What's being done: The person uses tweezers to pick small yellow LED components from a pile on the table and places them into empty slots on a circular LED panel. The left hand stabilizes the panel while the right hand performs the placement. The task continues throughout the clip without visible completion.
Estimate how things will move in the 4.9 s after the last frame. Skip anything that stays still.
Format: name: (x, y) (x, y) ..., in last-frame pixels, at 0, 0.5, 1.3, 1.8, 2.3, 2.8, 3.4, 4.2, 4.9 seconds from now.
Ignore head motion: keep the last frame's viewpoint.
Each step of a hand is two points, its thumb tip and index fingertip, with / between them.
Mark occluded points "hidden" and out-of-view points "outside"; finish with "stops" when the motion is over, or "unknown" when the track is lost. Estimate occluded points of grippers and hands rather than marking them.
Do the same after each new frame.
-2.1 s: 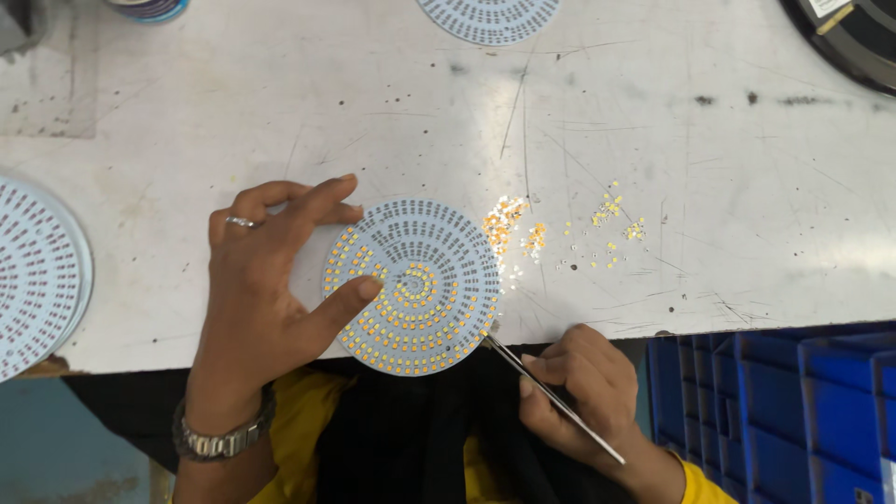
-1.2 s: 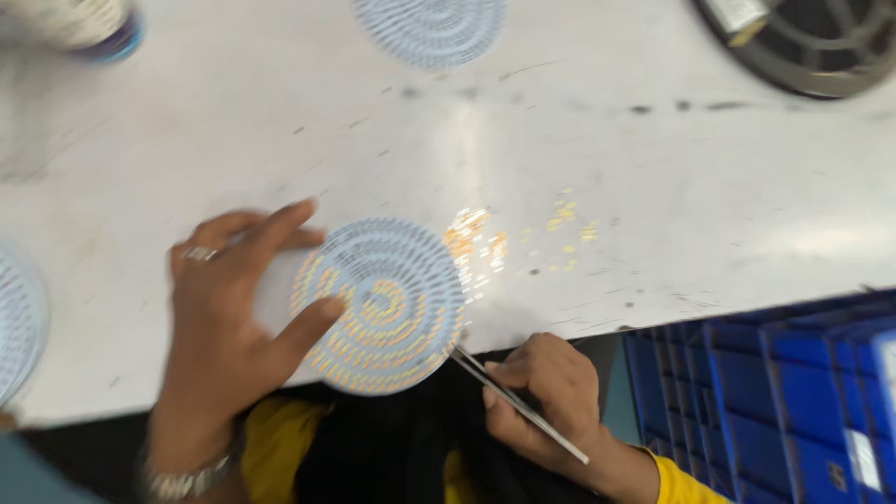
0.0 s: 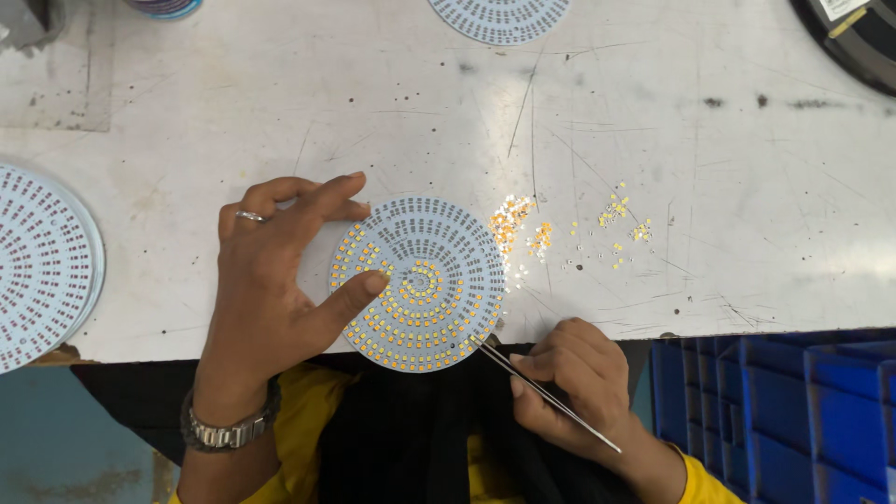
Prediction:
metal tweezers: (550, 398) (540, 406) (639, 349) (637, 345) (549, 384) (545, 390) (654, 337) (566, 369) (561, 380)
left hand: (393, 276)/(357, 179) (390, 281)/(354, 183) (343, 294)/(311, 200) (350, 288)/(314, 195) (391, 272)/(353, 177) (388, 274)/(350, 181) (345, 295)/(311, 202) (381, 282)/(345, 184) (376, 288)/(344, 190)
right hand: (510, 376)/(526, 366) (505, 382)/(520, 373) (613, 323)/(630, 320) (611, 325)/(624, 316) (513, 364)/(526, 355) (510, 370)/(523, 359) (625, 314)/(639, 312) (533, 358)/(544, 345) (525, 368)/(540, 356)

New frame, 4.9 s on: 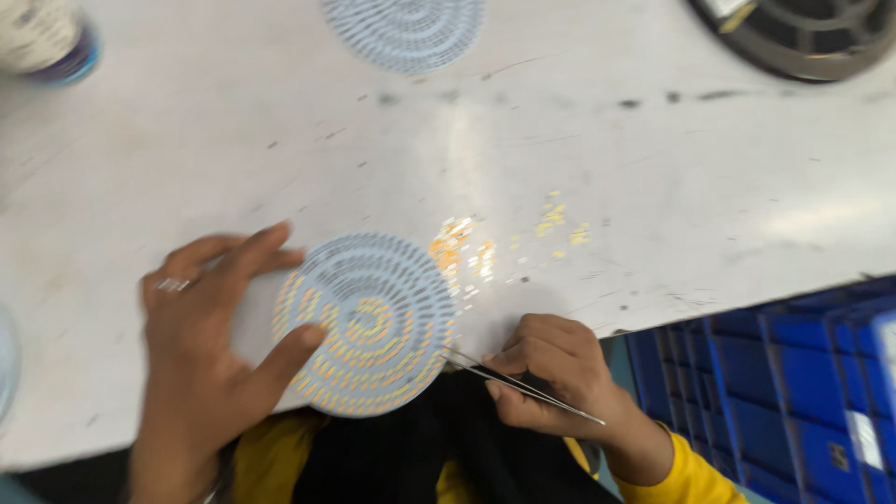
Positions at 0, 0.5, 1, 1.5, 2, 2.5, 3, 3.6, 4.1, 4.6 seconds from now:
metal tweezers: (526, 388) (610, 314) (604, 309) (502, 360) (519, 367) (508, 381) (578, 298) (571, 295) (492, 356) (489, 359)
small yellow LED chip: (545, 260) (545, 260) (542, 258) (421, 327) (435, 332) hidden hidden hidden hidden hidden
small yellow LED chip: hidden hidden hidden hidden hidden hidden (513, 248) (512, 245) (414, 314) hidden
left hand: (327, 326)/(278, 231) (301, 334)/(250, 247) (311, 329)/(263, 236) (344, 307)/(294, 214) (356, 308)/(304, 211) (344, 314)/(297, 219) (327, 320)/(276, 230) (330, 317)/(279, 230) (350, 305)/(299, 212) (344, 308)/(298, 217)
right hand: (491, 381)/(503, 367) (581, 301)/(590, 292) (578, 295)/(582, 284) (470, 354)/(477, 340) (484, 357)/(496, 347) (474, 373)/(488, 360) (553, 287)/(559, 278) (547, 282)/(554, 272) (459, 347)/(466, 334) (458, 355)/(467, 339)

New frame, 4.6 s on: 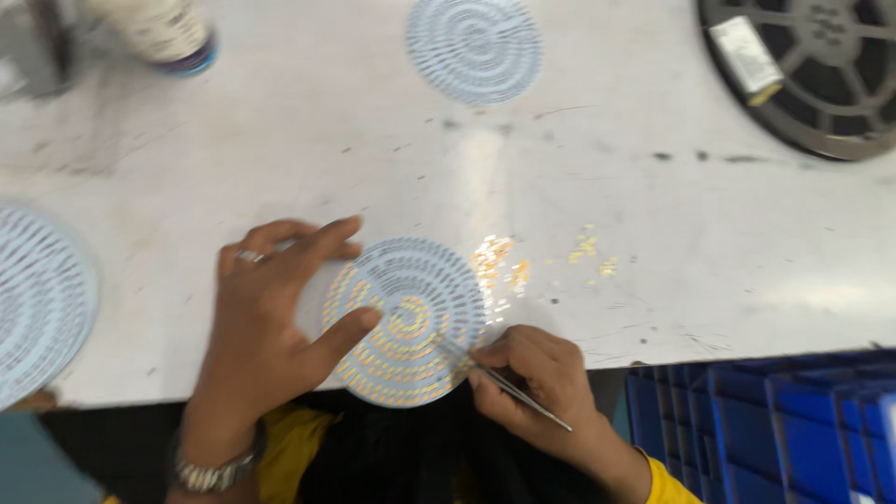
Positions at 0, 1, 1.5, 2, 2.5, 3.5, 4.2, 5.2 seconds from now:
metal tweezers: (504, 382) (605, 323) (564, 364) (540, 358) (630, 322) (634, 321) (613, 344) (609, 328)
small yellow LED chip: hidden (553, 267) (509, 296) (461, 329) hidden hidden hidden hidden
small yellow LED chip: hidden hidden hidden hidden hidden (572, 269) (534, 299) hidden
left hand: (379, 312)/(351, 222) (372, 324)/(339, 234) (394, 321)/(363, 227) (407, 318)/(376, 222) (376, 330)/(354, 234) (376, 332)/(346, 239) (391, 322)/(363, 230) (389, 323)/(366, 227)
right hand: (474, 374)/(485, 360) (581, 304)/(588, 298) (528, 358)/(529, 344) (507, 358)/(511, 340) (603, 309)/(600, 303) (608, 309)/(611, 298) (584, 331)/(582, 323) (569, 318)/(568, 311)

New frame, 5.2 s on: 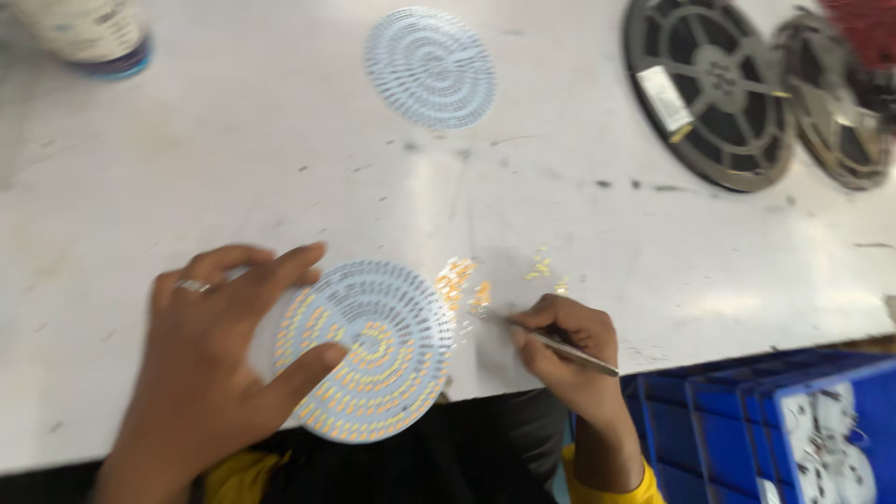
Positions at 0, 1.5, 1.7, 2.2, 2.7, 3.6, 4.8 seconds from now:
metal tweezers: (554, 344) (558, 349) (562, 349) (564, 349) (550, 371) (569, 351) (569, 334)
left hand: (340, 349)/(315, 248) (312, 367)/(281, 268) (311, 365)/(280, 269) (308, 367)/(277, 268) (335, 349)/(305, 251) (305, 371)/(279, 265) (293, 372)/(265, 270)
right hand: (517, 335)/(517, 329) (531, 342)/(537, 328) (539, 338)/(541, 326) (540, 337)/(542, 327) (520, 359)/(522, 355) (544, 341)/(542, 337) (547, 325)/(549, 316)

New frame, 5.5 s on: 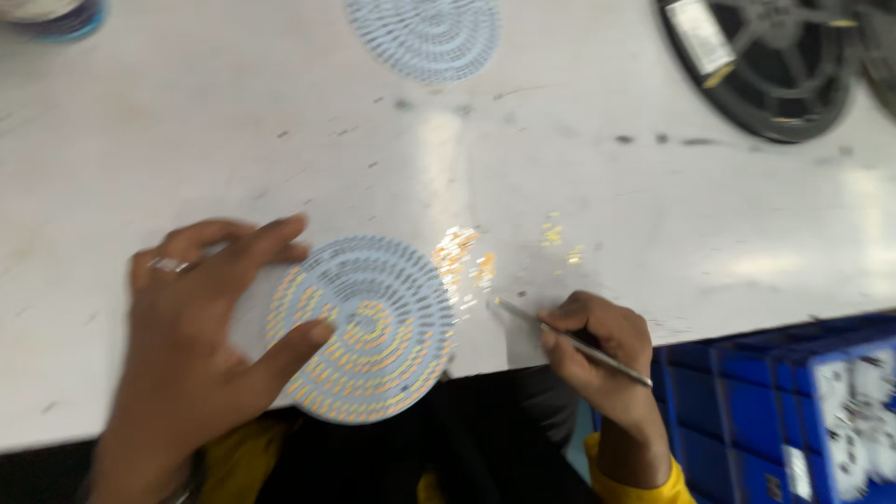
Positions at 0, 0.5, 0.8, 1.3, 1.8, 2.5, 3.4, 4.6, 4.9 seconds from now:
metal tweezers: (574, 343) (504, 362) (508, 372) (591, 304) (585, 299) (550, 344) (582, 301) (564, 305) (555, 308)
small yellow LED chip: (496, 301) (421, 336) hidden hidden hidden hidden hidden hidden hidden
left hand: (327, 327)/(290, 226) (342, 317)/(298, 217) (324, 324)/(285, 223) (269, 340)/(235, 244) (271, 339)/(232, 245) (323, 306)/(284, 211) (260, 326)/(230, 228) (237, 327)/(207, 234) (235, 330)/(204, 235)
right hand: (543, 329)/(551, 323) (474, 368)/(475, 350) (470, 372)/(474, 357) (567, 292)/(567, 284) (562, 284)/(564, 273) (522, 341)/(521, 334) (561, 289)/(559, 280) (538, 301)/(536, 291) (533, 304)/(530, 292)

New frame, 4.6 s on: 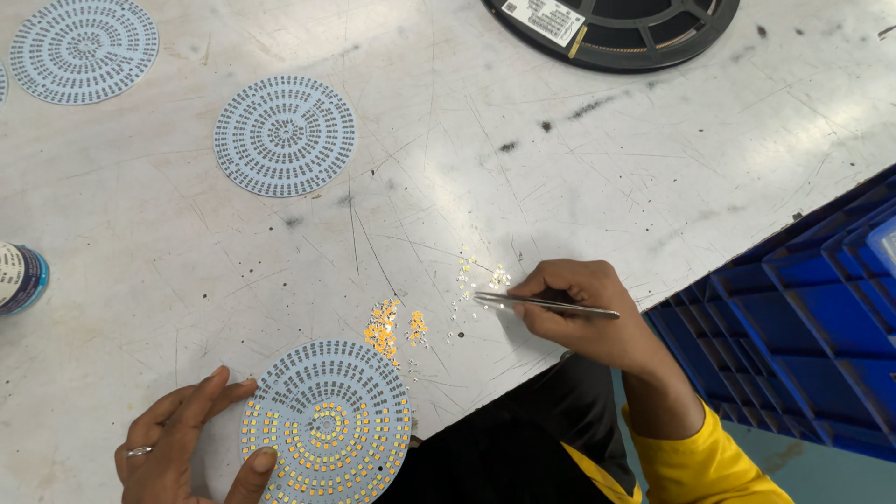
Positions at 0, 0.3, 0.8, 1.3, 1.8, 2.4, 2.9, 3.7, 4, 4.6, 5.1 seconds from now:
metal tweezers: (547, 304) (540, 311) (538, 308) (541, 310) (538, 315) (503, 389) (491, 403) (534, 303) (530, 309) (522, 335) (497, 383)
small yellow LED chip: hidden hidden hidden (470, 295) (467, 300) (421, 397) hidden hidden hidden hidden hidden
small yellow LED chip: hidden hidden hidden hidden hidden hidden hidden hidden (462, 294) (442, 335) (418, 388)
left hand: (271, 445)/(219, 378) (269, 449)/(216, 380) (270, 445)/(220, 378) (273, 444)/(222, 376) (276, 442)/(223, 375) (297, 418)/(236, 354) (297, 421)/(236, 355) (280, 434)/(227, 374) (281, 436)/(228, 374) (290, 438)/(232, 359) (310, 423)/(247, 346)
right hand: (521, 310)/(516, 301) (517, 316)/(511, 305) (511, 312)/(511, 299) (517, 316)/(513, 302) (516, 321)/(509, 305) (477, 404)/(476, 393) (464, 416)/(466, 404) (509, 307)/(509, 297) (505, 313)/(506, 302) (492, 342)/(492, 337) (469, 398)/(471, 389)

